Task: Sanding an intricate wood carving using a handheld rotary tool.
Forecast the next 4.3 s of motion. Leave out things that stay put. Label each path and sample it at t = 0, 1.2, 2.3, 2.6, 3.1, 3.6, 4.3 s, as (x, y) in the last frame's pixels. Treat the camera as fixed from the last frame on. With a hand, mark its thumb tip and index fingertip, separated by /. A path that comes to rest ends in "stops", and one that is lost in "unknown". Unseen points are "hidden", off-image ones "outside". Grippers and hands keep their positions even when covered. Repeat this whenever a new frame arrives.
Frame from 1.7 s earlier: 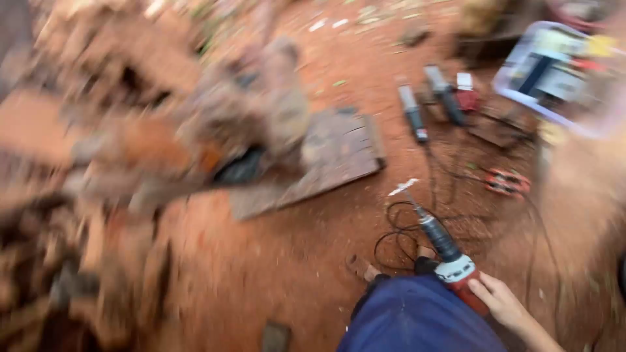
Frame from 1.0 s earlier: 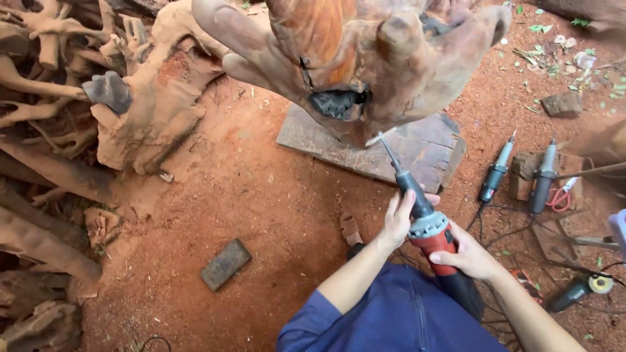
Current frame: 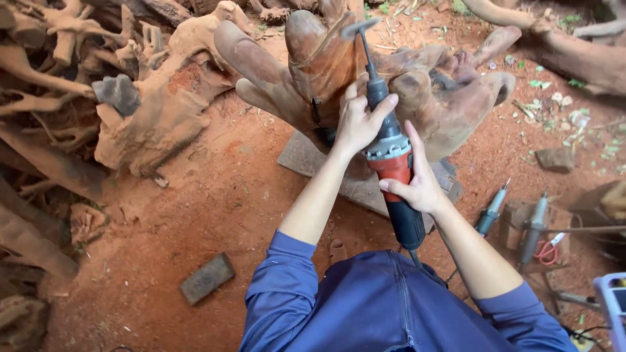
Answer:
red and black rotary grinder with sanding disc: (389, 156) (433, 103) (416, 129) (399, 140) (398, 142) (345, 145) (283, 136)
left hand: (397, 95)/(386, 96) (398, 53)/(400, 62) (389, 78)/(373, 74) (371, 85)/(370, 93) (374, 85)/(365, 91) (356, 86)/(344, 85) (318, 83)/(310, 74)
right hand: (379, 181)/(410, 117) (444, 138)/(431, 62) (417, 164)/(409, 89) (406, 176)/(393, 102) (398, 178)/(394, 100) (328, 178)/(362, 110) (257, 159)/(309, 120)

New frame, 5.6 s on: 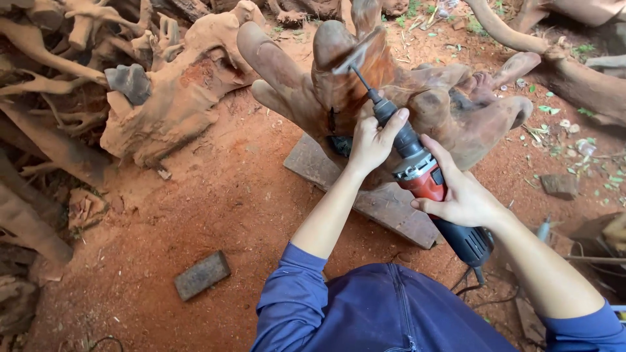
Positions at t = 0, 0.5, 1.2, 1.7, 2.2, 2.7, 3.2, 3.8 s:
red and black rotary grinder with sanding disc: (419, 172) (451, 151) (460, 149) (462, 147) (449, 138) (410, 148) (378, 145) (352, 139)
left hand: (409, 109)/(387, 95) (443, 97)/(420, 92) (441, 96)/(432, 112) (440, 97)/(430, 110) (441, 77)/(411, 86) (422, 87)/(390, 84) (406, 82)/(385, 95) (375, 74)/(356, 89)
right hand: (409, 206)/(419, 130) (448, 177)/(449, 110) (462, 178)/(450, 110) (464, 178)/(452, 109) (449, 169)/(452, 94) (408, 174)/(432, 112) (364, 172)/(405, 119) (331, 166)/(377, 109)

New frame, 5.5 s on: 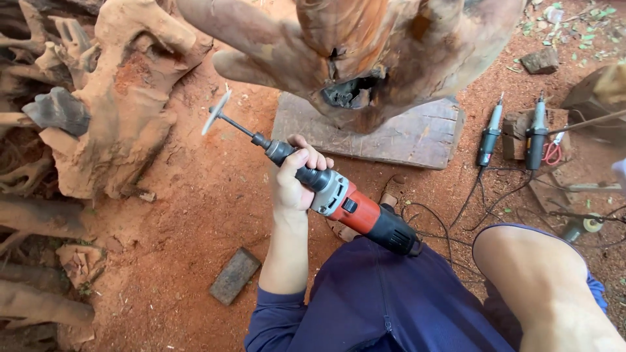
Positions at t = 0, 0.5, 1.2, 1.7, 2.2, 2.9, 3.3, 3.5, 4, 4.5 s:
red and black rotary grinder with sanding disc: (334, 196) (325, 199) (333, 192) (403, 97) (368, 80) (360, 90) (357, 102) (354, 94) (417, 93) (438, 83)
left hand: (306, 153)/(302, 143) (300, 160)/(297, 153) (309, 147)/(306, 139) outside/(417, 2) outside outside (369, 5)/(376, 16) outside outside outside

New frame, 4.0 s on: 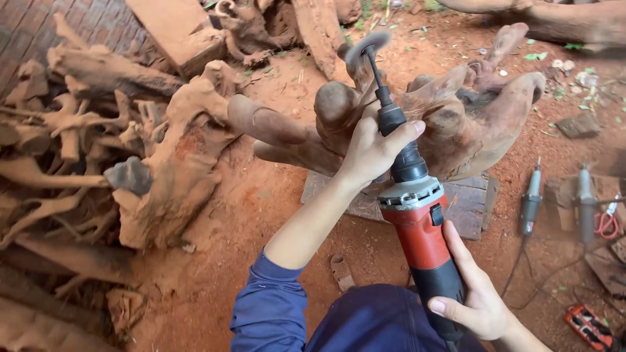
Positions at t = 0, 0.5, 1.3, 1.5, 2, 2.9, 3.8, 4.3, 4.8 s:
red and black rotary grinder with sanding disc: (413, 200) (432, 192) (440, 189) (443, 190) (439, 181) (446, 188) (454, 185) (382, 224) (294, 208)
left hand: (417, 123)/(399, 118) (428, 116)/(400, 97) (432, 115)/(397, 90) (428, 115)/(400, 89) (403, 116)/(394, 103) (421, 117)/(394, 93) (423, 120)/(396, 102) (393, 155)/(375, 146) (343, 159)/(327, 158)
right hand: (431, 303)/(449, 226) (469, 286)/(464, 210) (481, 283)/(473, 206) (487, 282)/(475, 204) (515, 281)/(492, 194) (504, 281)/(484, 201) (518, 272)/(493, 194) (383, 318)/(409, 243) (238, 288)/(304, 240)

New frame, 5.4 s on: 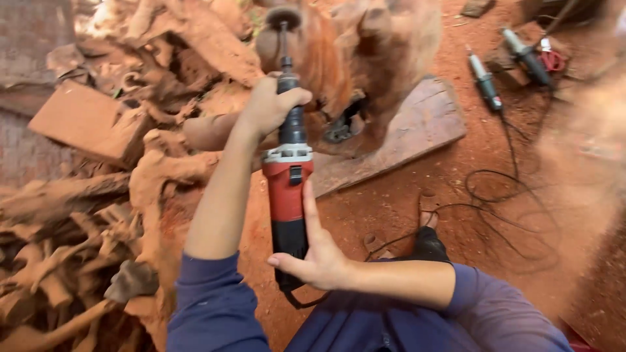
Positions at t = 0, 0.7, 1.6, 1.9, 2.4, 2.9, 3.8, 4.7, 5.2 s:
red and black rotary grinder with sanding disc: (288, 160) (285, 155) (309, 154) (324, 140) (338, 143) (354, 130) (338, 137) (415, 88) (429, 77)
left hand: (309, 96)/(297, 97) (305, 90)/(301, 82) (307, 83)/(305, 75) (321, 72)/(313, 83) (321, 72)/(311, 79) (336, 60)/(326, 76) (318, 69)/(319, 65) (367, 28)/(350, 47) (377, 26)/(360, 48)
right hand: (272, 256)/(313, 182) (274, 259)/(307, 178) (322, 255)/(337, 168) (347, 240)/(353, 154) (378, 238)/(371, 152) (393, 225)/(387, 141) (380, 224)/(368, 142) (490, 156)/(447, 82) (503, 123)/(452, 66)

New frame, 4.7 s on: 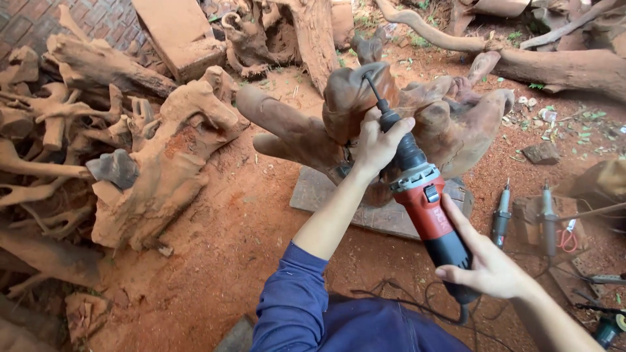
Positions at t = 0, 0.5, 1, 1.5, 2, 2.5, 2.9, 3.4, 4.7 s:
red and black rotary grinder with sanding disc: (418, 184) (437, 183) (452, 174) (471, 155) (472, 149) (462, 159) (461, 165) (415, 182) (340, 200)
left hand: (411, 120)/(395, 122) (422, 123)/(402, 128) (429, 113)/(400, 99) (432, 105)/(398, 94) (433, 101)/(403, 93) (418, 117)/(393, 103) (421, 120)/(394, 108) (379, 139)/(377, 128) (333, 151)/(340, 147)
right hand: (437, 271)/(445, 196) (468, 256)/(461, 187) (495, 245)/(478, 178) (524, 219)/(493, 156) (531, 207)/(495, 147) (526, 214)/(484, 157) (520, 223)/(484, 164) (466, 239)/(439, 184) (348, 265)/(366, 209)

